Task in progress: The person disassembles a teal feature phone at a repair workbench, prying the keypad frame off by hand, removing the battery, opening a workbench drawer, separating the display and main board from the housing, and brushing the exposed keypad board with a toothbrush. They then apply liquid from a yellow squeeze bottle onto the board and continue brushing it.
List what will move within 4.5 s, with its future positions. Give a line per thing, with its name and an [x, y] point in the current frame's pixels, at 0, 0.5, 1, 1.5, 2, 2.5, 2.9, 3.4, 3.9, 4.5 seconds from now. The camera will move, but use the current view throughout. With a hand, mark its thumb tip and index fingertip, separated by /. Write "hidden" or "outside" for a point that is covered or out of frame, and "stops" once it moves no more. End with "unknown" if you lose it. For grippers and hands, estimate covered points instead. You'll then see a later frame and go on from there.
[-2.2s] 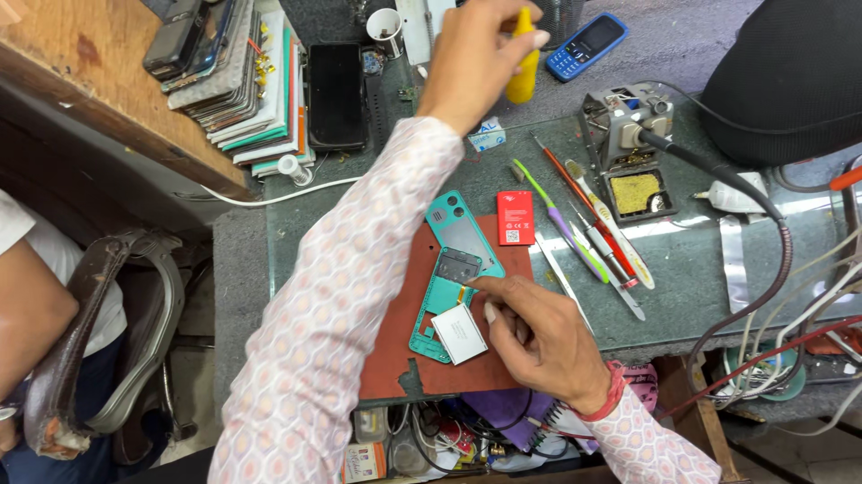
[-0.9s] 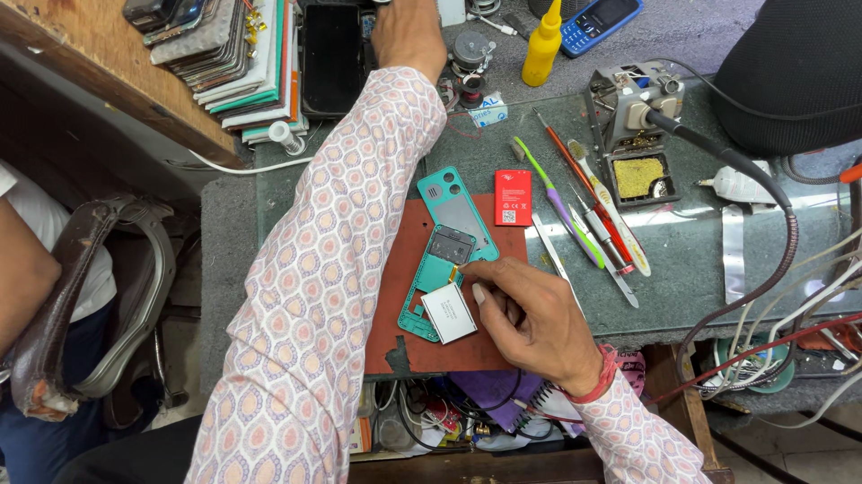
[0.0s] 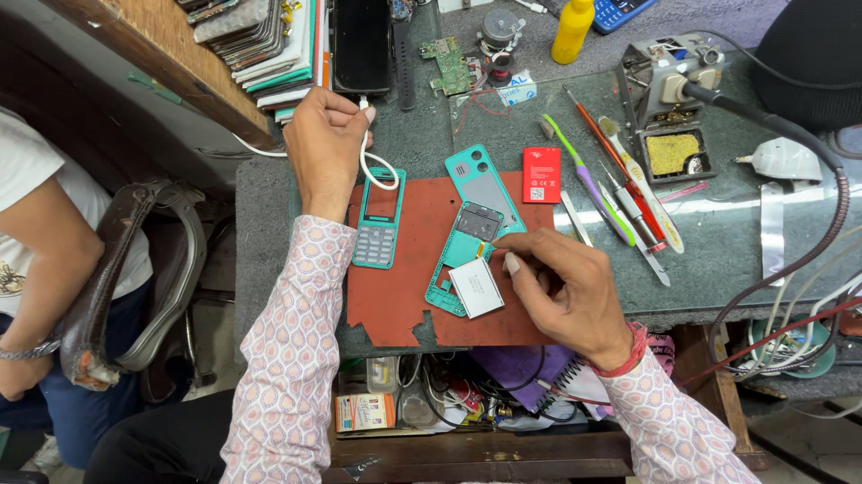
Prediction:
white charging cable: [384, 181] [384, 177] [382, 167] [405, 156] [394, 166] [379, 145] [335, 155] [330, 161] [297, 145] [330, 158]
left hand: [368, 110]/[355, 115] [366, 103]/[354, 110] [363, 96]/[349, 103] [368, 76]/[359, 77] [355, 94]/[351, 95] [349, 147]/[341, 141] [302, 156]/[296, 148] [297, 157]/[288, 158] [375, 158]/[361, 135] [329, 165]/[328, 138]

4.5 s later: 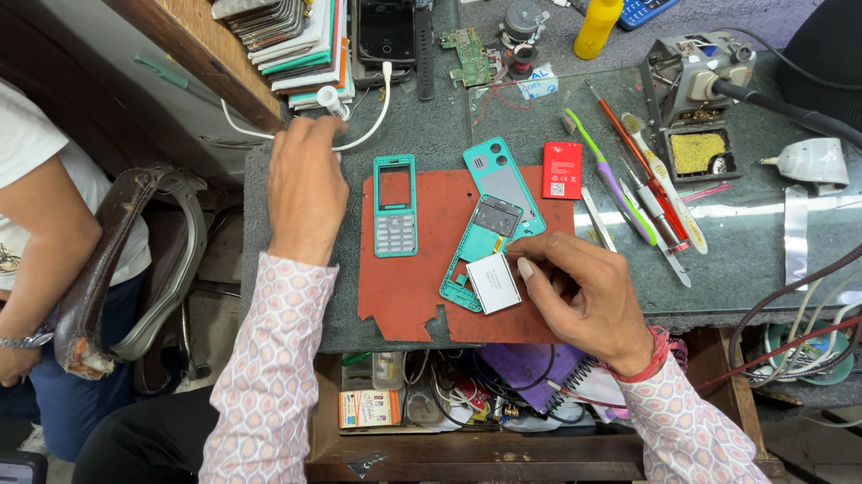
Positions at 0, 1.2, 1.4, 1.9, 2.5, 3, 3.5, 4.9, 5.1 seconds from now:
white charging cable: [343, 147] [319, 148] stops
wooden drawer: [523, 450] [523, 450] [523, 450] [521, 458] [513, 391] stops
left hand: [342, 154]/[342, 127] [479, 317]/[467, 314] [513, 436]/[506, 432] [479, 472]/[472, 476] [538, 430]/[530, 423] [538, 413]/[533, 396] [544, 421]/[535, 382] [506, 437]/[509, 420] [455, 423]/[444, 397]
right hand: [525, 266]/[512, 250] [531, 261]/[522, 244] [529, 262]/[523, 243] [572, 441]/[575, 431] [563, 345]/[568, 346] [560, 344]/[566, 348] [550, 347]/[561, 349] [535, 379]/[553, 358] [543, 396]/[573, 369]

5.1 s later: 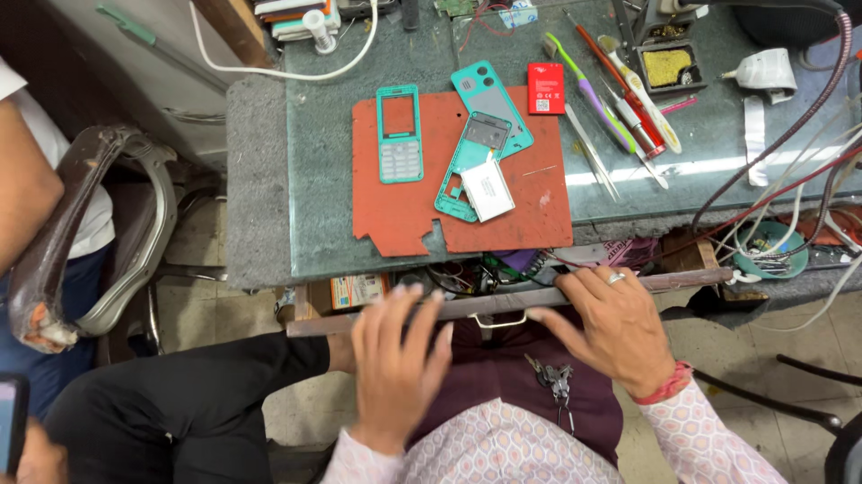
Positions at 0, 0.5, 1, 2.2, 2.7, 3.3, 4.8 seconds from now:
wooden drawer: [512, 304] [522, 383] [516, 377] stops
white-backed phone display: [488, 191] [488, 191] [488, 191] [486, 188] [487, 190] [485, 191] [488, 149]
left hand: [455, 338]/[443, 315] [456, 368]/[426, 380] [507, 230]/[475, 132] [490, 227]/[467, 161] [489, 229]/[467, 162] [490, 231]/[467, 165] [505, 223]/[460, 121]
right hand: [536, 314]/[562, 287] [548, 399]/[580, 373] [536, 144]/[543, 144] [536, 204]/[507, 175] [527, 216]/[502, 183] [523, 218]/[500, 189] [509, 155]/[504, 139]

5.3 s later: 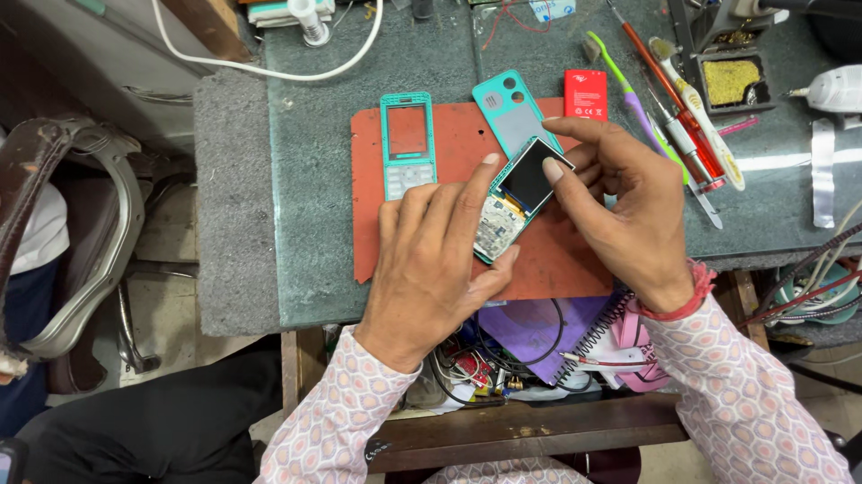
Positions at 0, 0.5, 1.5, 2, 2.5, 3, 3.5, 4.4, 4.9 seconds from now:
teal phone housing: [513, 200] [530, 233] [524, 228] [509, 219] [530, 213] [526, 213] [520, 218] stops
white-backed phone display: [535, 175] [550, 226] [554, 232] [569, 218] [570, 217] [572, 216] [574, 215] [589, 208] hidden
phone main circuit board: [497, 226] [491, 239] [500, 229] [529, 224] [571, 222] [568, 220] [552, 226] [564, 216] [570, 209]
left hand: [511, 256]/[489, 157] [492, 276]/[505, 181] [488, 270]/[486, 190] [491, 266]/[482, 180] [492, 260]/[483, 175] [492, 256]/[483, 175] [497, 250]/[503, 188] [488, 245]/[499, 195] [483, 245]/[496, 195]
right hand: [552, 170]/[551, 127] [562, 197]/[560, 164] [513, 262]/[517, 192] [535, 255]/[549, 191] [565, 252]/[573, 186] [562, 253]/[571, 187] [554, 253]/[557, 191] [563, 251]/[563, 187] [569, 246]/[567, 179]

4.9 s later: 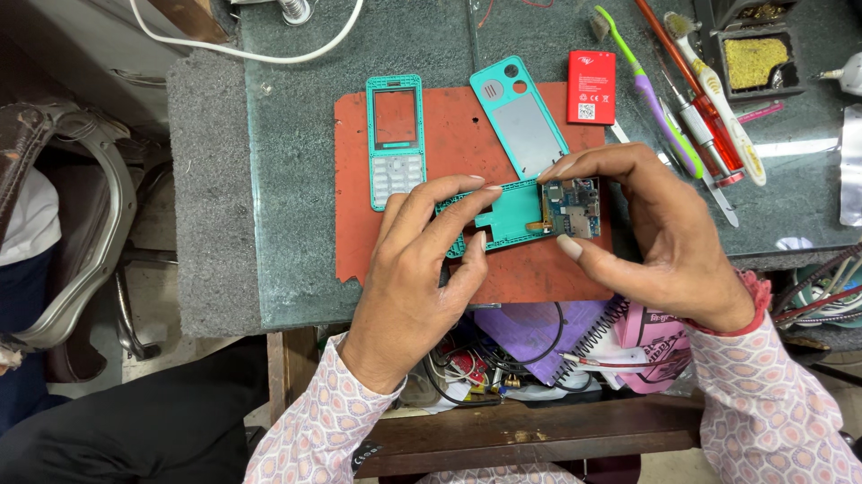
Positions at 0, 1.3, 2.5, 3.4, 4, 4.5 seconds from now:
teal phone housing: [513, 215] [507, 211] [528, 226] [496, 216] stops
left hand: [478, 245]/[492, 192] [465, 236]/[481, 189] [550, 249]/[549, 172] [554, 252]/[541, 185] [558, 258]/[542, 190] [554, 256]/[541, 195]
right hand: [570, 246]/[570, 174] [586, 235]/[583, 172] [584, 238]/[575, 172] [587, 252]/[578, 180] [590, 260]/[576, 185] [589, 263]/[578, 188]

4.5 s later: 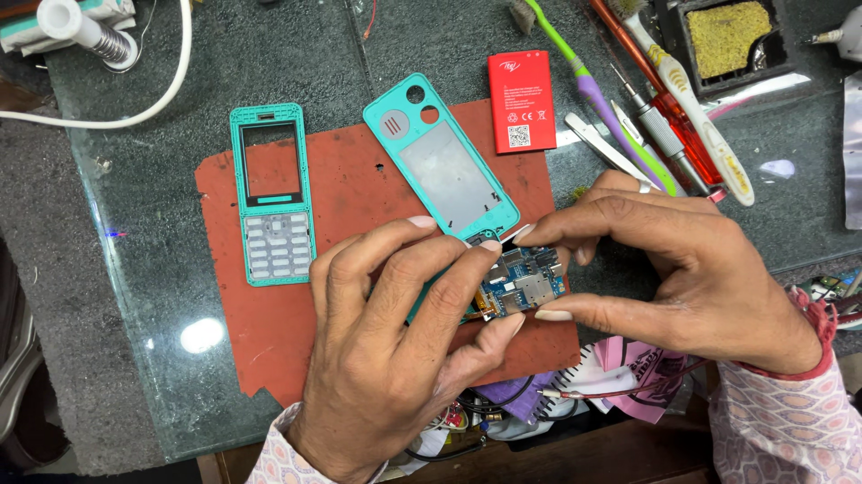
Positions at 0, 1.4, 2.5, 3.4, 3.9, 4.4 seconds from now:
teal phone housing: [438, 289] [437, 289] [430, 303] [429, 310] [432, 277] [431, 280]
white-backed phone display: hidden hidden [531, 253] [517, 289] [528, 288] [527, 292]
phone main circuit board: [524, 280] [523, 279] [473, 277] [471, 297] [481, 303] [490, 315]
left hand: [514, 322]/[485, 258] [510, 326]/[486, 245] [481, 314]/[470, 236] [471, 323]/[458, 273] [474, 324]/[474, 279] [491, 338]/[492, 291]
right hand: [557, 323]/[532, 234] [553, 328]/[530, 228] [518, 290]/[518, 232] [511, 277]/[516, 255] [518, 267]/[535, 258] [528, 252]/[532, 256]

